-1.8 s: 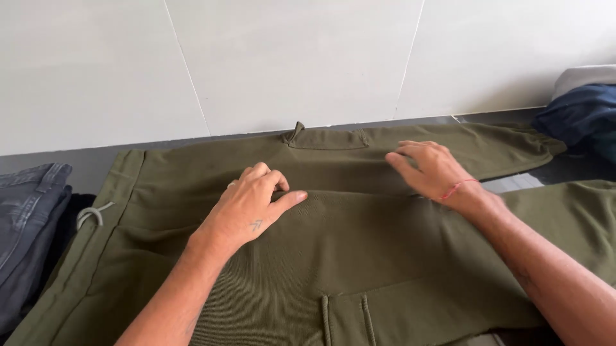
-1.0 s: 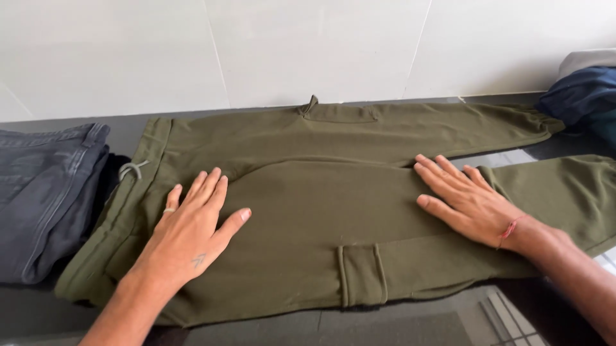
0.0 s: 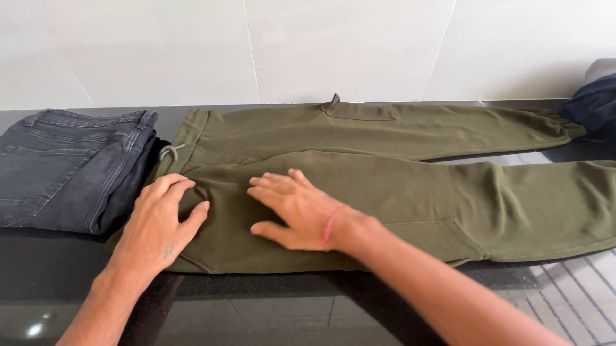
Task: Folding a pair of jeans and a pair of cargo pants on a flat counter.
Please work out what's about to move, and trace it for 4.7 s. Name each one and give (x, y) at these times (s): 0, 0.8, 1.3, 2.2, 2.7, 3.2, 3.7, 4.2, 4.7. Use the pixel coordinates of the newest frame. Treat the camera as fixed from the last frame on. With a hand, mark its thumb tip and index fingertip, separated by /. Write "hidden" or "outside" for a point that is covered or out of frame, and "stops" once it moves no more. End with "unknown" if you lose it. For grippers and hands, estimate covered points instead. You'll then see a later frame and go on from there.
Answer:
left hand: (202, 206)/(189, 187) (296, 209)/(280, 179) (309, 219)/(285, 177) (448, 224)/(420, 178) (387, 201)/(380, 175) (372, 164)/(358, 135) (381, 161)/(357, 120) (383, 160)/(353, 120) (380, 154)/(353, 115)
right hand: (258, 227)/(257, 188) (309, 211)/(301, 200) (478, 196)/(457, 165) (600, 181)/(604, 153) (575, 171)/(595, 157) (482, 134)/(497, 121) (370, 140)/(367, 119) (447, 122)/(455, 106) (504, 116)/(526, 108)

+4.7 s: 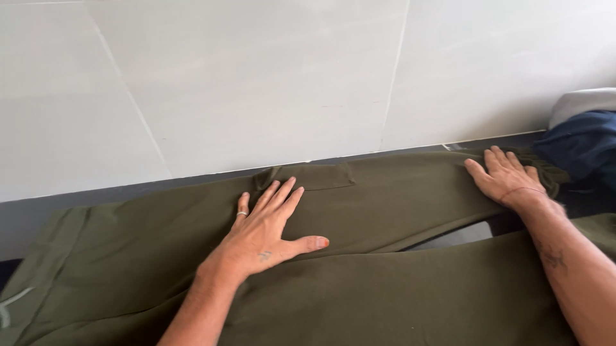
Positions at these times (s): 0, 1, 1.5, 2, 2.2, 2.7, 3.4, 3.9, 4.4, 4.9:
olive green cargo pants: (308, 267) (308, 267) (308, 267) (308, 267) (308, 267) (286, 278) (298, 258) (284, 248) (279, 247) (293, 225)
left hand: (324, 245)/(289, 187) (228, 249)/(214, 217) (171, 311)/(162, 259) outside outside outside (11, 258)/(31, 248) unknown
right hand: (468, 163)/(489, 149) (394, 219)/(395, 188) (407, 335)/(386, 275) outside outside outside outside outside (553, 145)/(551, 133) (460, 187)/(485, 164)

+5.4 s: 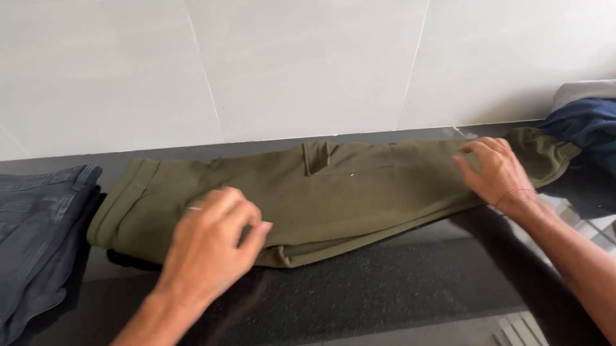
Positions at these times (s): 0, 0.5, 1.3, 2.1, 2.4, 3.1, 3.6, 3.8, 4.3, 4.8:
olive green cargo pants: (322, 197) (328, 187) (336, 193) (331, 202) (330, 203) (328, 205) (334, 205) (335, 204) (334, 206) (328, 213)
left hand: (263, 224)/(250, 219) (285, 239)/(274, 239) (197, 205)/(177, 198) (144, 198)/(126, 192) (134, 203)/(112, 192) (216, 227)/(185, 196) (205, 231)/(166, 207) (193, 255)/(173, 209) (119, 240)/(102, 203) (213, 228)/(173, 193)
right hand: (458, 159)/(464, 151) (310, 231)/(308, 219) (290, 277)/(290, 253) (281, 257)/(276, 257) (274, 248)/(270, 205) (315, 220)/(304, 187) (317, 220)/(303, 185) (317, 221)/(301, 186) stops

